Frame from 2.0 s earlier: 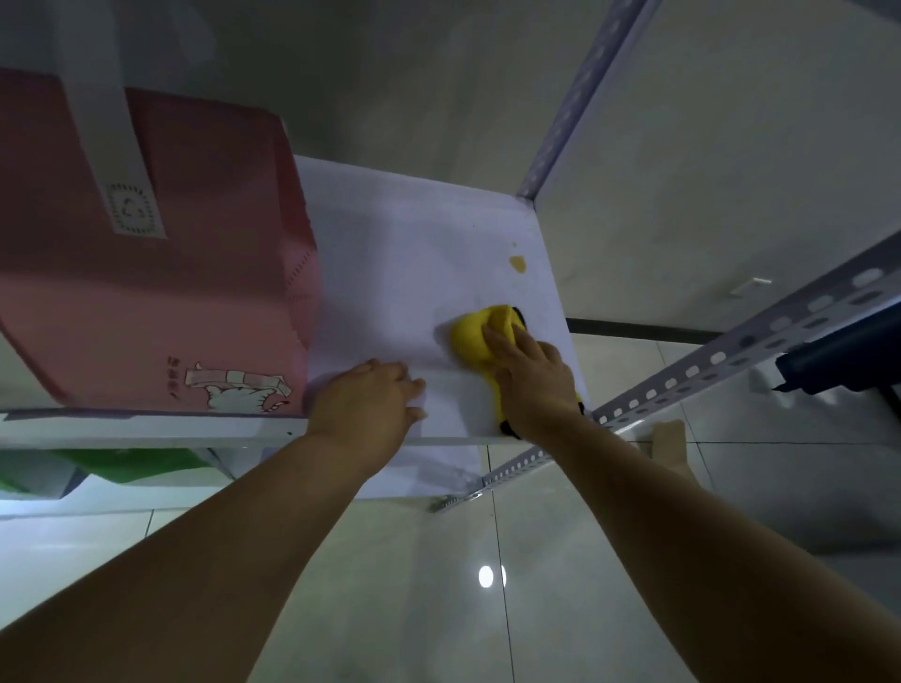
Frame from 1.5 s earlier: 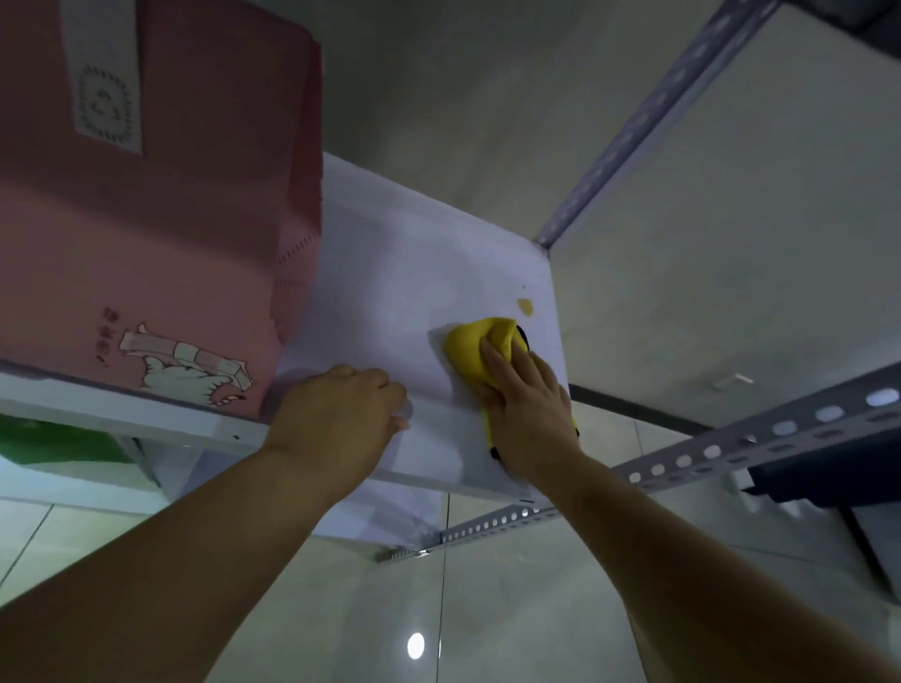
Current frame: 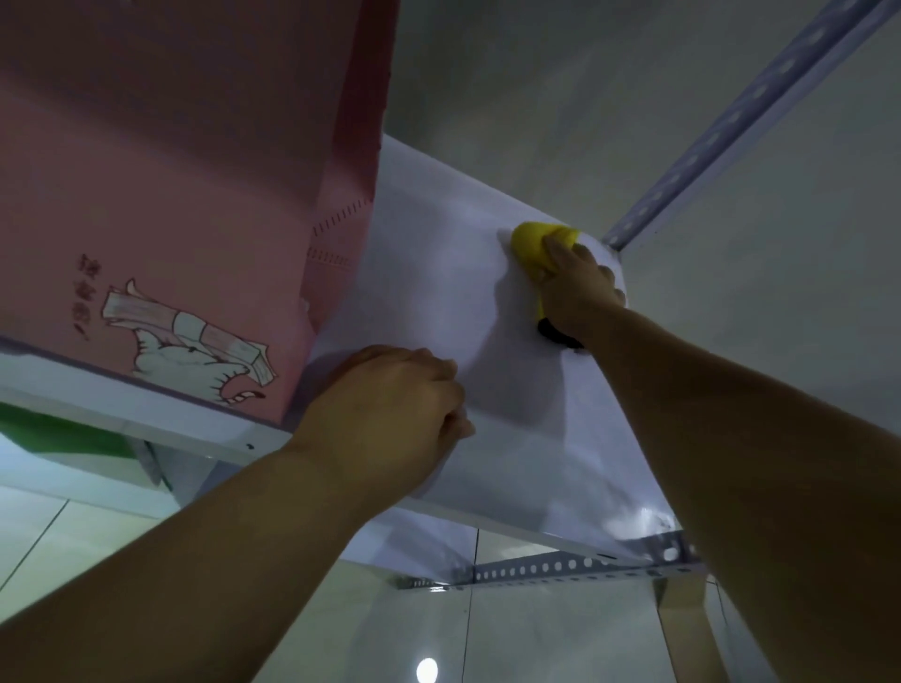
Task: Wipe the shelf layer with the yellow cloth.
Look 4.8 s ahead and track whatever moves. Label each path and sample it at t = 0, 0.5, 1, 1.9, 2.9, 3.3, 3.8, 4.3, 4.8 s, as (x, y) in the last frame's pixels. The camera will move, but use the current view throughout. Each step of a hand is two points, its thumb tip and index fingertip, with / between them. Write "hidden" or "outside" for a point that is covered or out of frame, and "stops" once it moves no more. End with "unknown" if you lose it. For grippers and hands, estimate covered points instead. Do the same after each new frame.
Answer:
yellow cloth with black trim: (543, 253) (557, 278) (572, 356) (506, 451) (413, 585) (409, 524) (413, 456) (354, 453) (317, 502)
left hand: (466, 422)/(439, 429) (460, 423)/(437, 429) (437, 415)/(450, 406) (379, 493)/(396, 462) (302, 613)/(309, 580) (305, 542)/(311, 519) (278, 528)/(265, 505) (277, 525)/(267, 500) (265, 526)/(265, 506)
right hand: (539, 270)/(548, 235) (557, 309)/(561, 262) (569, 400)/(579, 339) (507, 490)/(519, 420) (418, 609)/(427, 563) (406, 536)/(434, 509) (397, 482)/(416, 452) (355, 466)/(361, 438) (325, 520)/(313, 495)

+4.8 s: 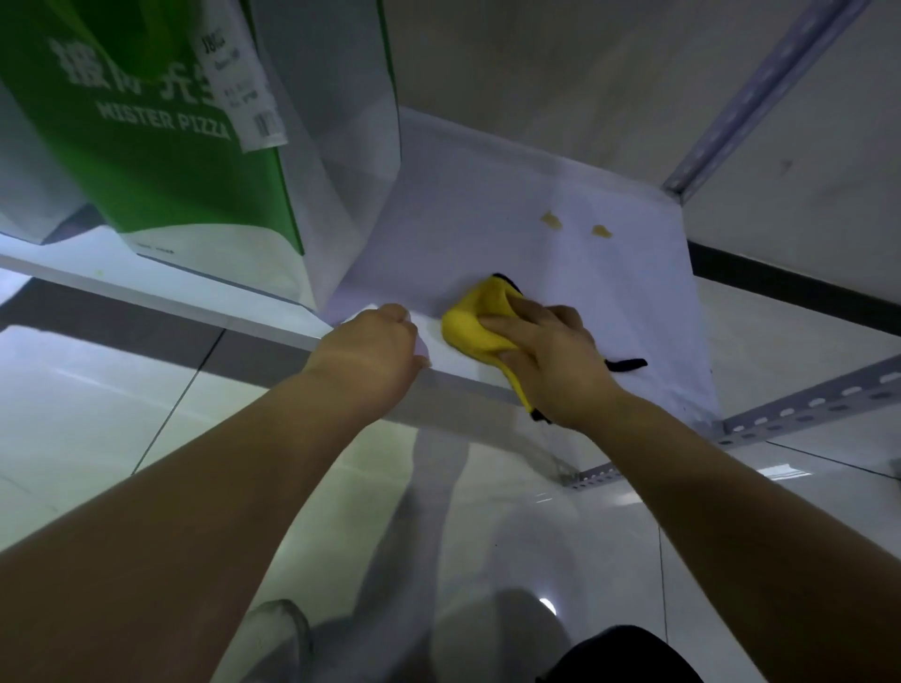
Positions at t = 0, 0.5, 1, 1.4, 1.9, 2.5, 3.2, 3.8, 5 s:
yellow cloth with black trim: (486, 324) (508, 325) (617, 222) (541, 224) (543, 258) (534, 321) (572, 357) stops
green Mister Pizza bag with barcode label: (218, 155) (218, 155) (218, 155) (218, 155) (218, 155) (218, 155) (218, 155) (137, 45) (407, 53)
left hand: (423, 347)/(416, 332) (438, 308)/(430, 285) (470, 291)/(468, 281) (453, 320)/(450, 309) (465, 296)/(466, 271) (468, 356)/(452, 343) (339, 387)/(336, 360) (126, 224)/(66, 154) (303, 220)/(304, 157)
right hand: (501, 344)/(480, 313) (521, 353)/(503, 309) (603, 241)/(624, 214) (549, 241)/(549, 204) (552, 278)/(548, 237) (529, 348)/(528, 303) (414, 360)/(416, 338) (297, 247)/(328, 230) (446, 232)/(478, 193)

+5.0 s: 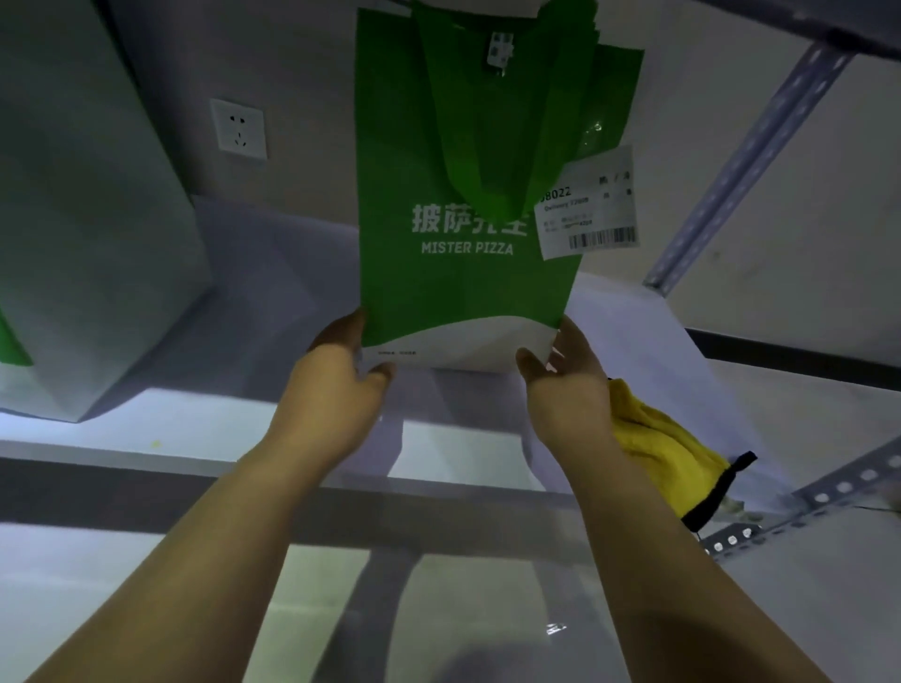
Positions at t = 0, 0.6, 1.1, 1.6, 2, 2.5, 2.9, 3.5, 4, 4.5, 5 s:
yellow cloth with black trim: (670, 453) (670, 453) (670, 453) (670, 453) (670, 453) (670, 453) (670, 453) (602, 418) (381, 442) outside outside
green Mister Pizza bag marked 14: (77, 225) (77, 225) (77, 225) outside (159, 177) (165, 188) stops
left hand: (389, 357)/(389, 297) (361, 348)/(355, 322) outside outside outside (107, 288)/(59, 233) (457, 402)/(449, 361) (500, 442)/(494, 404) (303, 452)/(297, 417) outside outside
right hand: (520, 349)/(541, 311) (462, 327)/(457, 315) (62, 344)/(106, 329) (82, 296)/(97, 303) (256, 301)/(261, 285) (351, 337)/(362, 336) (566, 391)/(571, 366) (584, 435)/(597, 388) (368, 479)/(359, 399) outside outside

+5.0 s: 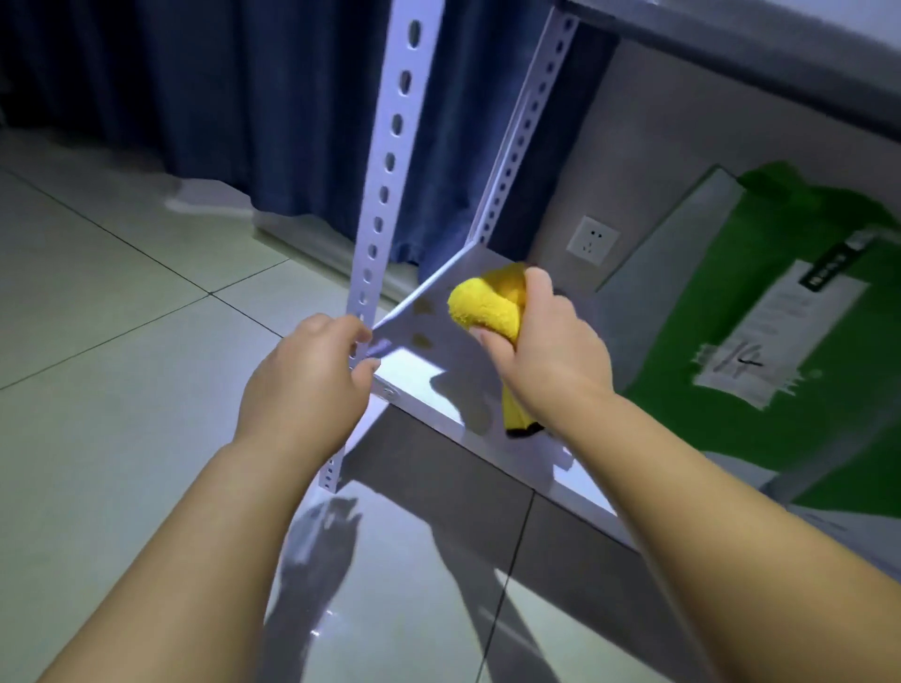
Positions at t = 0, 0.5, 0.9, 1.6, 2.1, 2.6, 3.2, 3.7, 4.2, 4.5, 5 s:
yellow cloth with black trim: (493, 310) (422, 356) (407, 315) (421, 297) (425, 286) (441, 274) (403, 338) (446, 384) (560, 375) hidden hidden
left hand: (369, 351)/(367, 336) (379, 319)/(355, 273) (381, 314)/(347, 224) (366, 330)/(352, 243) (365, 333)/(350, 244) (363, 337)/(360, 244) (364, 355)/(358, 275) (384, 394)/(389, 350) (394, 385)/(416, 378) unknown
right hand: (476, 322)/(521, 276) (435, 373)/(436, 331) (420, 330)/(408, 300) (445, 310)/(432, 282) (443, 301)/(441, 278) (451, 284)/(455, 259) (417, 354)/(408, 321) (459, 408)/(456, 368) (550, 417)/(494, 354) unknown

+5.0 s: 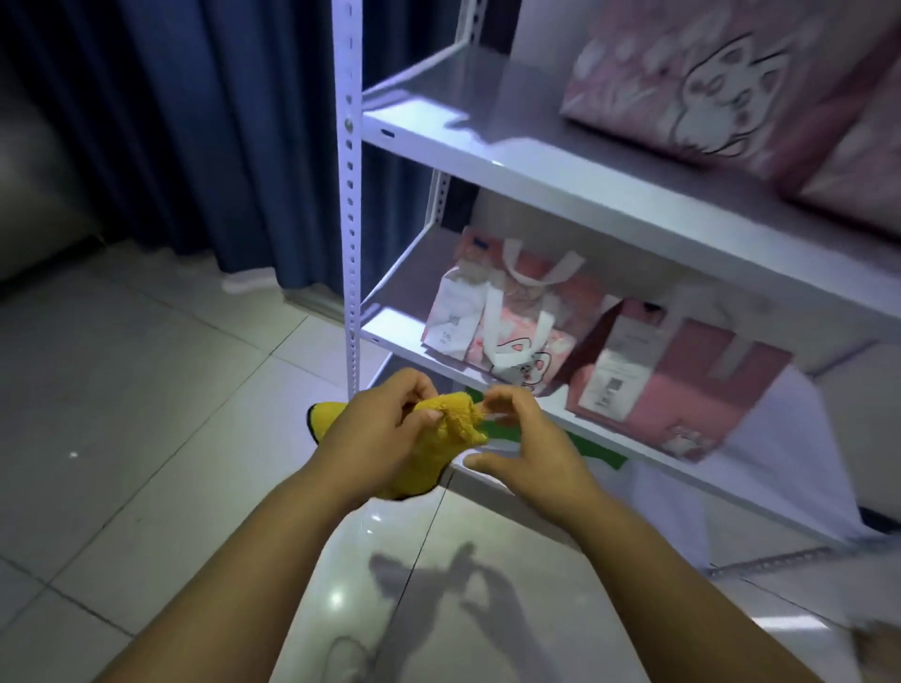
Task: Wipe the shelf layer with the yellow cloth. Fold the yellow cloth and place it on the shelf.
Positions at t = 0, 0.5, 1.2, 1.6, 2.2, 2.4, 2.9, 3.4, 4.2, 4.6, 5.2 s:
yellow cloth with black trim: (425, 444) outside hidden hidden hidden hidden outside outside outside outside outside
left hand: (440, 398)/(440, 404) (590, 623)/(618, 653) unknown
right hand: (457, 459)/(475, 402) (661, 666)/(675, 658) unknown

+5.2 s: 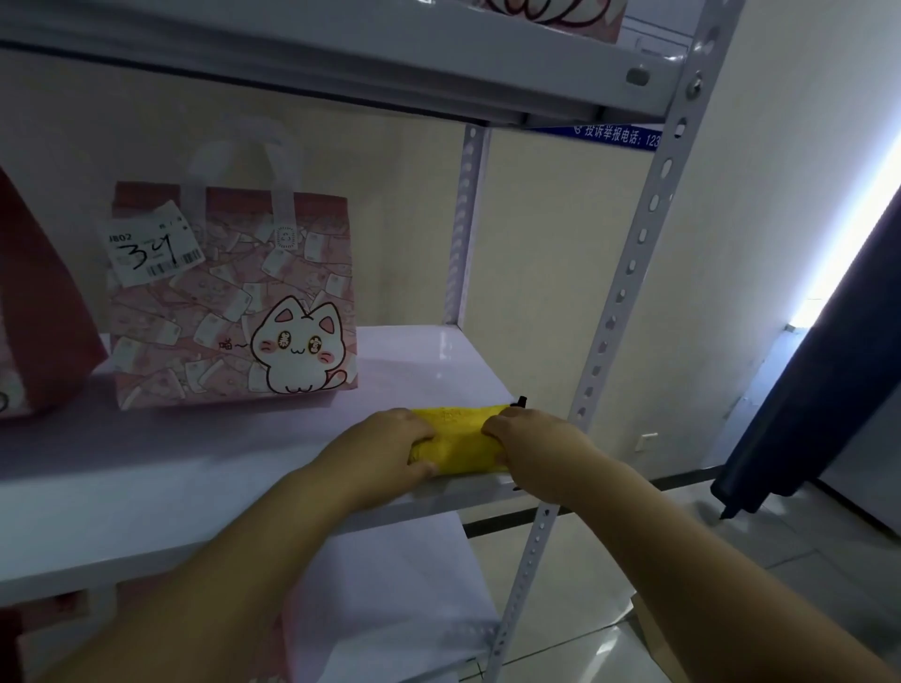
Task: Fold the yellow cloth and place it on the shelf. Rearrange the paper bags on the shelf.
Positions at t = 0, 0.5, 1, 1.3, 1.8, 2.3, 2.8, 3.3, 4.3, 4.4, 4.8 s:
left hand: (443, 461)/(446, 419) (368, 433)/(369, 405) (97, 404)/(105, 357) unknown
right hand: (513, 460)/(489, 431) (464, 404)/(460, 398) (452, 327)/(440, 331) (380, 228)/(363, 262) unknown

